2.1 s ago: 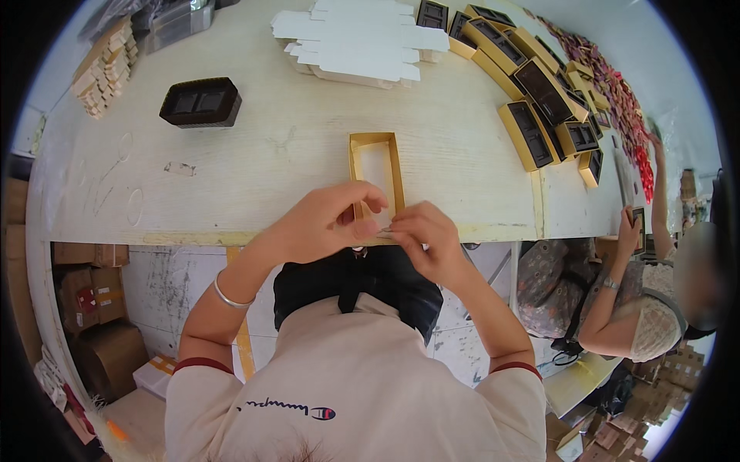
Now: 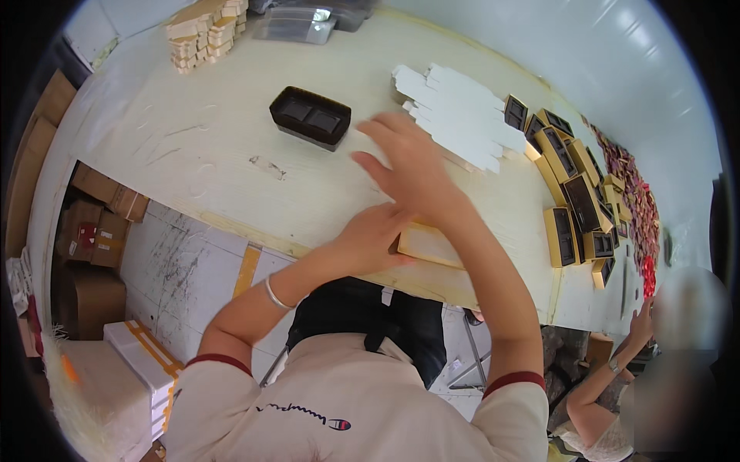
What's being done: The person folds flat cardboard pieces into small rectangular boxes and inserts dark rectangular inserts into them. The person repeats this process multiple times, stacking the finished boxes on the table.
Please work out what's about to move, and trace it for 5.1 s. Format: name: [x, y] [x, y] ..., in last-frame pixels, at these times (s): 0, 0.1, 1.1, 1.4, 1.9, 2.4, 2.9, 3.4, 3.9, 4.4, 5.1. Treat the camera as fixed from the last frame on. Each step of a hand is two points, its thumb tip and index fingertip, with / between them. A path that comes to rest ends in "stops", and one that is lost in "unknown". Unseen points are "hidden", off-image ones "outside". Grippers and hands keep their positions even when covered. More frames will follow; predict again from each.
gold cardboard box: [435, 244] [432, 243] [460, 262] [441, 253] [430, 257] [436, 256] [436, 244] [430, 235] [424, 233] [549, 230] hidden
dark plastic insert tray: hidden hidden [469, 259] [445, 246] [444, 254] [449, 255] [441, 240] [434, 233] [425, 231] [554, 227] hidden
left hand: [398, 263]/[415, 211] [408, 261]/[419, 211] [420, 270]/[449, 217] [403, 253]/[447, 205] [394, 247]/[435, 215] [402, 255]/[440, 213] [404, 265]/[444, 212] [412, 267]/[449, 217] [416, 254]/[437, 226] [411, 221]/[422, 194] [452, 171]/[460, 168]
right hand: [374, 164]/[386, 161] [337, 146]/[350, 141] [498, 246]/[498, 261] [475, 283]/[484, 242] [462, 303]/[474, 275] [458, 288]/[463, 258] [460, 279]/[457, 263] [459, 270]/[447, 257] [425, 294]/[442, 256] [542, 265]/[561, 239] [513, 232]/[529, 209]

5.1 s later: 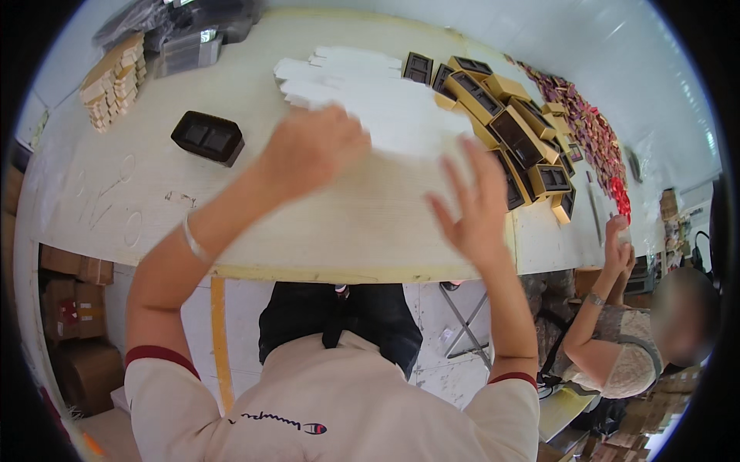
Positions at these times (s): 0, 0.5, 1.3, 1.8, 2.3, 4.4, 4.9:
gold cardboard box with white interior: [399, 125] [341, 215] [350, 218] [349, 260] [353, 252] [360, 221] [361, 219]
left hand: [342, 148]/[350, 141] [344, 255]/[341, 242] [342, 245]/[340, 232] [328, 237]/[344, 224] [336, 241]/[336, 244] [356, 270]/[355, 252] [358, 269]/[351, 260]
right hand: [431, 191]/[438, 161] [382, 265]/[379, 246] [368, 247]/[364, 227] [383, 306]/[372, 291] [365, 288]/[364, 277] [361, 270]/[363, 260] [374, 282]/[362, 264]

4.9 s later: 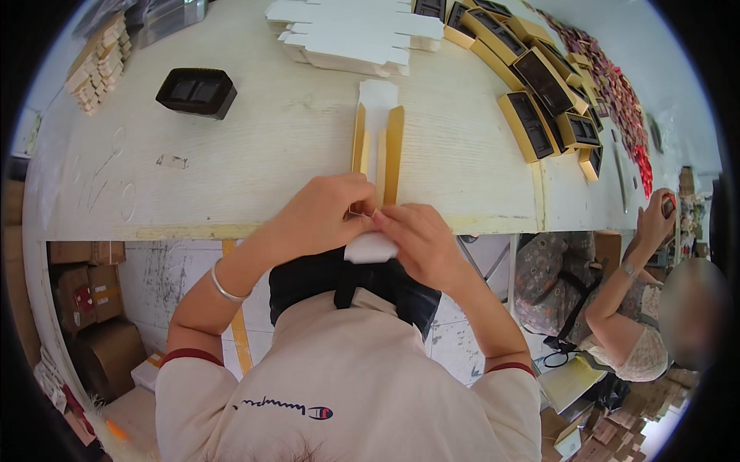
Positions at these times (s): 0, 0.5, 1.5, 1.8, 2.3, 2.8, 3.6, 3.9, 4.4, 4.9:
gold cardboard box with white interior: [376, 164] [376, 163] [370, 193] [365, 184] [362, 175] [362, 178] [355, 179] [356, 186] [358, 188] [374, 176]
left hand: [374, 220]/[366, 210] [371, 203]/[370, 187] [327, 198]/[334, 193] [336, 245]/[354, 227] [363, 228]/[359, 217] [365, 224]/[363, 205] [351, 242]/[356, 211] [319, 204]/[343, 121] [332, 209]/[344, 122] [340, 191]/[362, 114]
right hand: [392, 235]/[378, 215] [385, 212]/[384, 197] [426, 219]/[401, 194] [398, 232]/[389, 216] [379, 228]/[373, 216] [383, 228]/[378, 214] [384, 234]/[379, 230] [390, 217]/[380, 203] [349, 159]/[345, 156] [387, 408]/[337, 409]

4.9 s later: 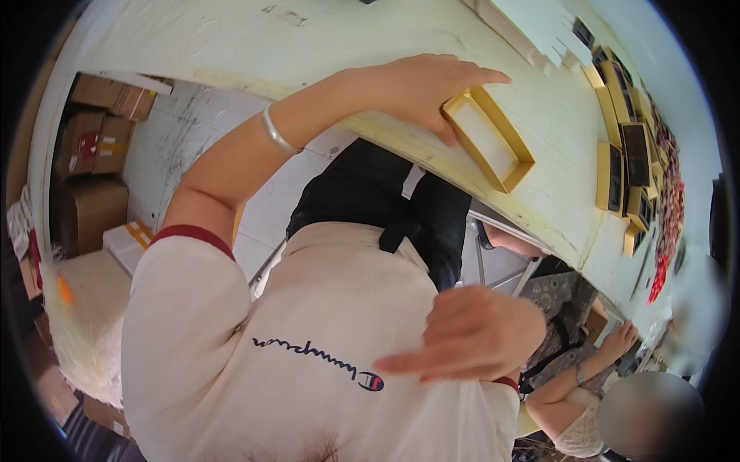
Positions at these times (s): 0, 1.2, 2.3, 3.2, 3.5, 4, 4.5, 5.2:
gold cardboard box with white interior: [488, 137] [474, 135] [482, 154] [477, 140] [473, 136] [472, 137] [465, 128] [483, 122]
dark plastic insert tray: hidden outside [486, 154] [482, 136] [477, 131] [475, 133] [468, 126] [484, 119]
left hand: [445, 132]/[508, 80] [448, 156]/[465, 95] [438, 152]/[493, 107] [448, 132]/[495, 113] [438, 124]/[486, 113] [428, 138]/[480, 113] [444, 85]/[459, 87] [452, 119]/[473, 83]
right hand: [429, 372]/[386, 358] outside [516, 199]/[528, 161] [492, 183]/[498, 145] [481, 172]/[491, 142] [470, 174]/[486, 129] [473, 172]/[488, 130] [474, 133]/[480, 99]

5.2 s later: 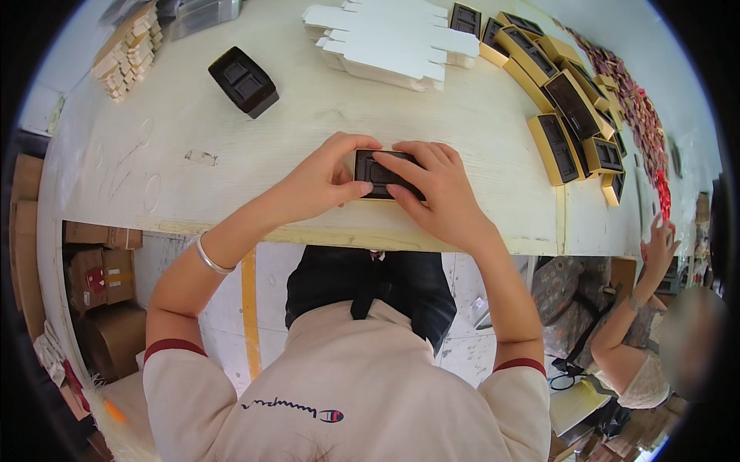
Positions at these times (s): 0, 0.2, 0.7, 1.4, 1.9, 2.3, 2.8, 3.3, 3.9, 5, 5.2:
gold cardboard box with white interior: [395, 178] [401, 178] [457, 151] hidden hidden hidden hidden hidden hidden hidden hidden
dark plastic insert tray: [395, 174] [401, 174] [459, 145] hidden hidden hidden hidden hidden hidden hidden hidden
gold cardboard box with white interior: hidden hidden hidden [390, 24] [385, 184] [383, 194] [385, 184] [372, 225] [381, 204] [378, 197] [391, 195]
left hand: [366, 191]/[375, 144] [373, 199]/[381, 139] [340, 211]/[333, 149] [280, 127]/[278, 92] [369, 244]/[383, 222] [369, 246]/[373, 228] [370, 214]/[371, 196] [355, 190]/[368, 189] [366, 184]/[375, 186] [370, 217]/[367, 203] [378, 239]/[382, 200]
right hand: [391, 193]/[382, 160] [385, 207]/[386, 154] [452, 167]/[457, 124] [411, 67]/[415, 62] [427, 246]/[418, 233] [411, 251]/[407, 234] [401, 214]/[401, 203] [417, 281]/[408, 260] [396, 252]/[390, 237] [410, 219]/[397, 198] [402, 243]/[394, 219]

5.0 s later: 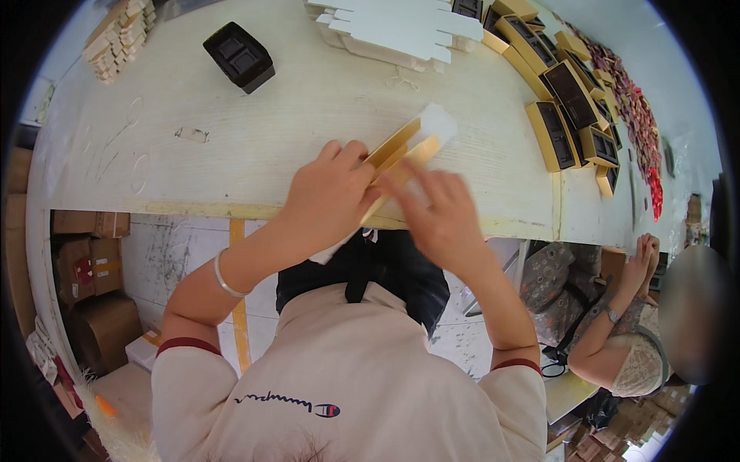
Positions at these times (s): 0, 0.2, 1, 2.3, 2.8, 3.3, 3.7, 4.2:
gold cardboard box with white interior: [376, 176] [389, 174] [385, 160] [396, 168] [381, 159] [390, 159] [385, 158] [390, 155]
left hand: [366, 196]/[363, 182] [375, 219]/[379, 179] [380, 222]/[372, 212] [358, 214]/[352, 206] [353, 211]/[362, 191] [377, 207]/[382, 193] [379, 207]/[377, 201] [384, 191]/[386, 170]
right hand: [408, 199]/[395, 176] [400, 224]/[392, 198] [403, 244]/[390, 208] [410, 214]/[402, 193] [437, 209]/[419, 181] [405, 206]/[414, 199] [422, 232]/[400, 198] [396, 201]/[399, 182]

